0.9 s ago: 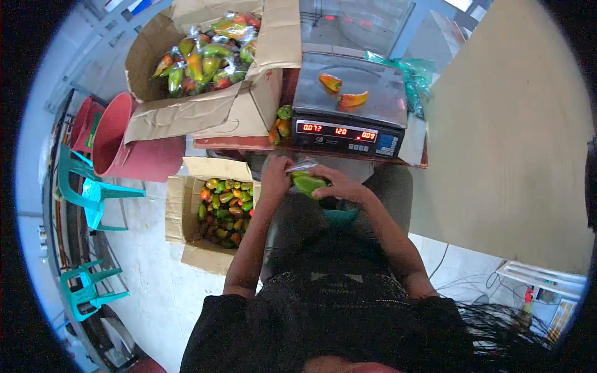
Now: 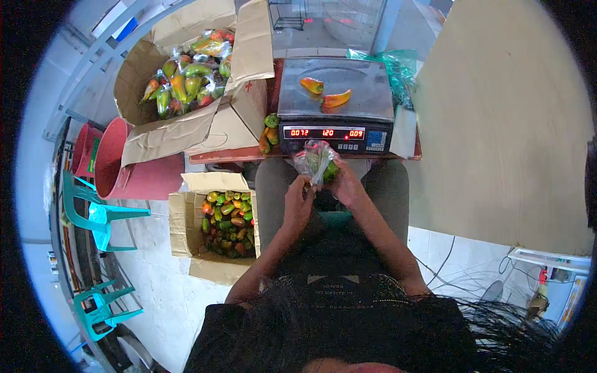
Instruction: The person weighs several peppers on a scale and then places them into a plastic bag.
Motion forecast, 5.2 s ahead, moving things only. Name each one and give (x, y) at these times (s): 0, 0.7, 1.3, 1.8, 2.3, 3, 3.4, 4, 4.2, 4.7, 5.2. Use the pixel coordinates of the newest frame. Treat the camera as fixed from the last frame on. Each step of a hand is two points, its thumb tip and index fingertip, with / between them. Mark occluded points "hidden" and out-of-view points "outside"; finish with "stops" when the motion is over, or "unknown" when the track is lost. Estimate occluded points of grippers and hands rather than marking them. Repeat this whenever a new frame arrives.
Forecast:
clear plastic bag: (315, 162) (323, 187) (316, 182) (316, 180) (318, 181) (323, 185) (313, 175) (299, 170) (298, 168) (306, 167) (304, 170)
green pepper: (326, 170) (321, 176) (317, 181) (316, 180) (315, 180) hidden hidden (316, 180) (314, 178) (316, 173) (318, 167)
long orange-red pepper: (337, 99) (337, 99) (337, 99) (338, 98) (327, 167) (326, 181) (316, 179) (300, 175) (299, 173) hidden hidden
short orange-green pepper: (312, 86) (312, 86) (312, 86) (312, 86) (312, 86) (312, 86) (312, 86) (310, 87) (316, 87) (312, 169) (306, 169)
left hand: (312, 186)/(310, 182) (321, 184)/(318, 183) (304, 169)/(303, 169) (300, 166)/(299, 167) (305, 163)/(304, 164) (318, 163)/(316, 163) (312, 163)/(312, 167) (277, 154)/(280, 158) (275, 150)/(277, 154) (294, 150)/(296, 154) (297, 155)/(299, 158)
right hand: (338, 159)/(323, 152) (318, 197)/(322, 186) (333, 170)/(331, 159) (331, 106)/(327, 94) (329, 169)/(332, 155) (323, 184)/(327, 170) (314, 184)/(313, 170) (318, 95)/(310, 82) (319, 95)/(313, 80) (316, 169)/(312, 159) (309, 170)/(316, 160)

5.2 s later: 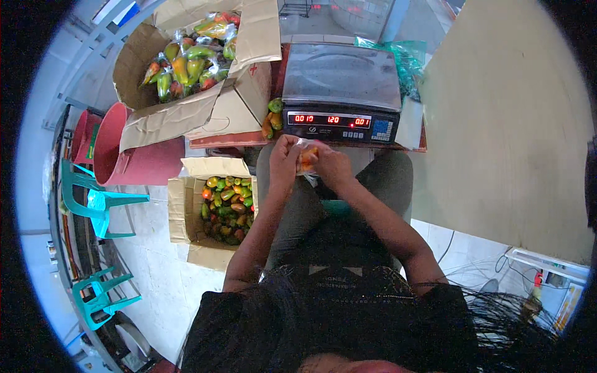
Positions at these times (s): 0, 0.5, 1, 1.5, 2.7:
clear plastic bag: (307, 157) (313, 148) (352, 153) (354, 143) (341, 145)
green pepper: (322, 154) (325, 148) (349, 173) (362, 165) (343, 161)
long orange-red pepper: hidden hidden (335, 169) (347, 156) hidden
short orange-green pepper: (309, 156) (307, 147) (348, 156) (354, 144) hidden
left hand: (301, 141)/(303, 144) (295, 127)/(296, 125) (356, 137)/(349, 131) (357, 109)/(352, 98) (335, 138)/(339, 135)
right hand: (312, 157)/(319, 147) (337, 160)/(339, 149) (378, 127)/(390, 98) (350, 139)/(354, 131) (350, 124)/(357, 111)

